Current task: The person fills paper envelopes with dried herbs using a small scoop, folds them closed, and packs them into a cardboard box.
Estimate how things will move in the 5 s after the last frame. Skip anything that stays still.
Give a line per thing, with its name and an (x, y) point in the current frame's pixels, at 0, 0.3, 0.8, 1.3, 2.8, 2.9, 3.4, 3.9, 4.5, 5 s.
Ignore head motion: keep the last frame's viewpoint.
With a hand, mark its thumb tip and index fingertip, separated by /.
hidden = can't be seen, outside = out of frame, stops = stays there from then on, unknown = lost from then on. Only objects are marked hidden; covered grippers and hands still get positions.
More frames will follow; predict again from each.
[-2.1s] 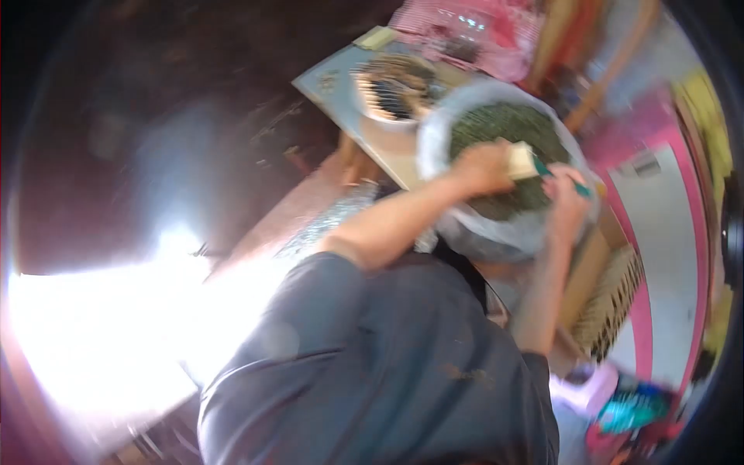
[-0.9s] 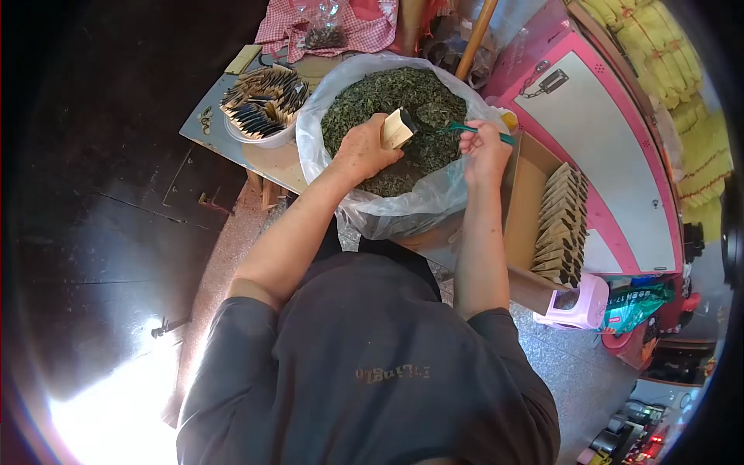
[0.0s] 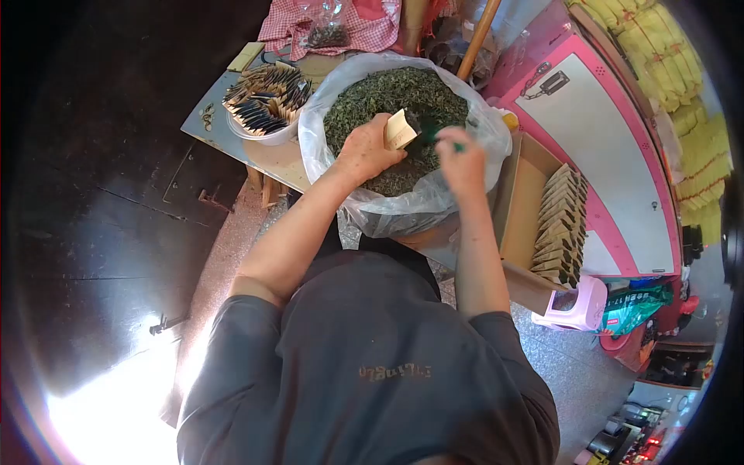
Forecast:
green plastic scoop: (442, 139) (413, 159) stops
small tan paper envelope: (400, 130) (402, 127) (428, 124) (434, 127) (601, 291) (601, 290) (594, 284) (584, 280) (598, 278) (598, 278)
left hand: (404, 154)/(390, 123) (410, 146)/(395, 109) (420, 160)/(409, 112) (410, 140)/(416, 117) (500, 259)/(522, 246) (500, 260)/(522, 246) (497, 258)/(516, 245) (495, 256)/(515, 243) (490, 258)/(509, 245) (483, 252)/(502, 238)
right hand: (447, 141)/(442, 134) (440, 141)/(437, 114) (455, 118)/(459, 110) (425, 129)/(425, 120) (574, 292)/(578, 290) (574, 292)/(577, 289) (568, 286)/(571, 283) (559, 282)/(562, 280) (569, 255)/(577, 251) (558, 237)/(565, 233)

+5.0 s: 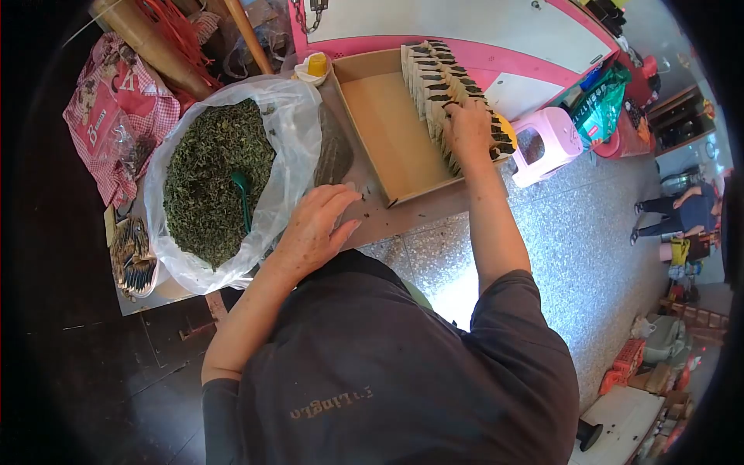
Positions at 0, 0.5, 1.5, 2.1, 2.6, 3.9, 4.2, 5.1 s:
small tan paper envelope: hidden hidden hidden hidden hidden (200, 212) (195, 219) (216, 215)
left hand: (352, 225)/(356, 196) (353, 228)/(358, 199) (218, 262)/(208, 259) (118, 266)/(118, 262) (122, 260)/(124, 260) (174, 214)/(171, 215) (191, 223)/(186, 220) (229, 237)/(216, 205)
right hand: (446, 121)/(450, 111) (406, 130)/(408, 111) (412, 112)/(412, 113) (403, 131)/(395, 125) (399, 143)/(391, 139) (223, 216)/(221, 215) (226, 204)/(206, 184) (229, 199)/(225, 198)

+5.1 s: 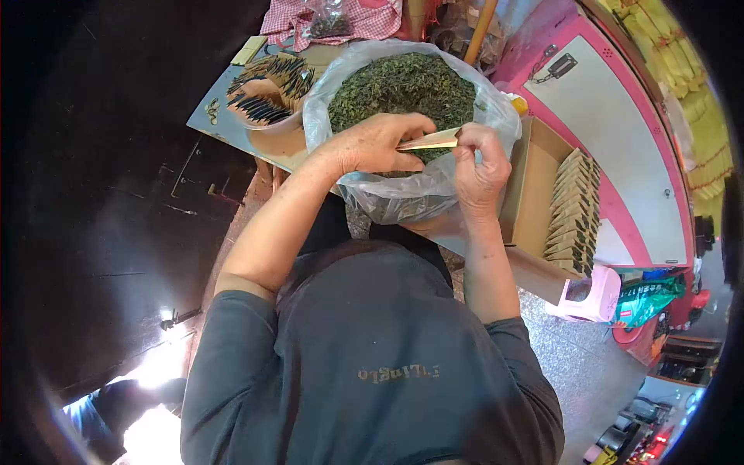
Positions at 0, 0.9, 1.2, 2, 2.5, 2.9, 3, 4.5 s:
green plastic scoop: (408, 138) (408, 138) (408, 138) (442, 119) (445, 120) (472, 110) (470, 111) (440, 112)
small tan paper envelope: (430, 141) (406, 133) (388, 119) (371, 113) (381, 113) (392, 116) stops
left hand: (418, 163)/(428, 133) (400, 156)/(401, 120) (384, 148)/(379, 106) (380, 143)/(369, 106) (385, 143)/(373, 109) (390, 142)/(376, 113) stops
right hand: (458, 143)/(463, 141) (414, 174)/(408, 139) (454, 141)/(445, 119) (436, 124)/(436, 121) (446, 116)/(437, 118) (481, 108)/(471, 108) (477, 111)/(467, 110) (446, 111)/(438, 112)

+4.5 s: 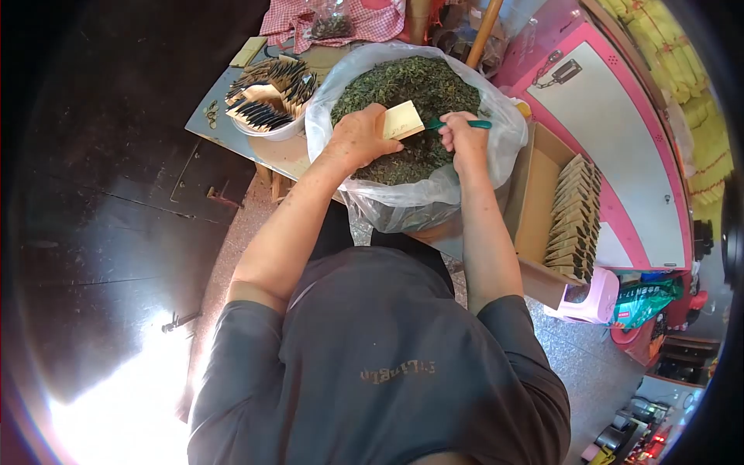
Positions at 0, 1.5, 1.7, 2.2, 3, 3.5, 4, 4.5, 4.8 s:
green plastic scoop: (449, 123) (449, 130) (444, 131) (472, 118) (448, 131) (475, 121) (444, 120) (424, 149) (424, 149)
small tan paper envelope: (400, 121) (402, 123) (401, 123) (402, 124) (402, 124) (402, 124) (399, 126) (411, 102) (420, 114)
left hand: (398, 148)/(383, 118) (399, 149)/(385, 116) (399, 150)/(384, 116) (400, 150)/(385, 116) (398, 150)/(384, 116) (399, 151)/(384, 117) (398, 151)/(384, 118) (418, 132)/(398, 95) (420, 139)/(420, 112)
right hand: (451, 118)/(443, 119) (448, 124)/(443, 126) (442, 125)/(434, 128) (476, 112)/(466, 112) (448, 123)/(441, 127) (478, 115)/(469, 114) (439, 116)/(433, 119) (446, 140)/(438, 125) (439, 124)/(437, 113)

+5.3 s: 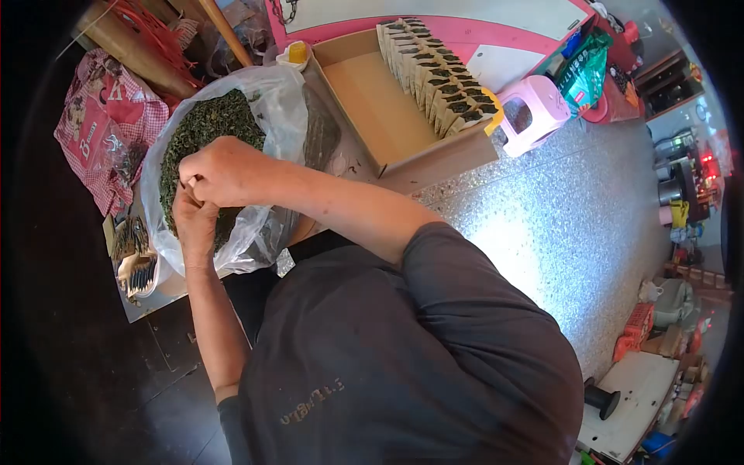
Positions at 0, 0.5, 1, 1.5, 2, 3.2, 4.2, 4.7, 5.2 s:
small tan paper envelope: (191, 188) (489, 128) (493, 117) (479, 119) (468, 120) (462, 123) (456, 120) hidden hidden
left hand: (223, 187)/(206, 168) (381, 71)/(379, 76) (435, 80)/(436, 88) (441, 78)/(418, 85) (440, 81)/(416, 84) (437, 81)/(418, 81) (435, 83)/(421, 77) (400, 110)/(369, 90) (352, 179)/(359, 159)
right hand: (197, 189)/(197, 187) (506, 141)/(505, 142) (504, 123)/(503, 128) (487, 122)/(488, 126) (476, 123)/(477, 127) (472, 123)/(473, 124) (471, 123)/(470, 116) (365, 50)/(362, 46) (295, 47)/(290, 45)

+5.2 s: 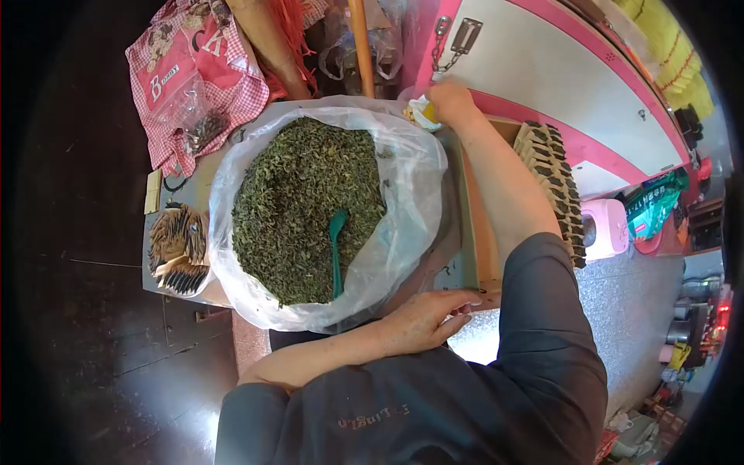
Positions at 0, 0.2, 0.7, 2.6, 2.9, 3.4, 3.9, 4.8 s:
yellow piece of corn on the cob: (431, 110) (431, 112) (444, 100) outside outside outside hidden hidden
left hand: (465, 319)/(478, 299) (460, 316)/(471, 296) (451, 162)/(452, 151) (422, 327)/(432, 305) (420, 324)/(430, 305) (421, 331)/(432, 307) (419, 335)/(431, 315) (424, 337)/(435, 315)
right hand: (439, 105)/(433, 98) (439, 108)/(434, 101) (449, 101)/(450, 89) outside unknown

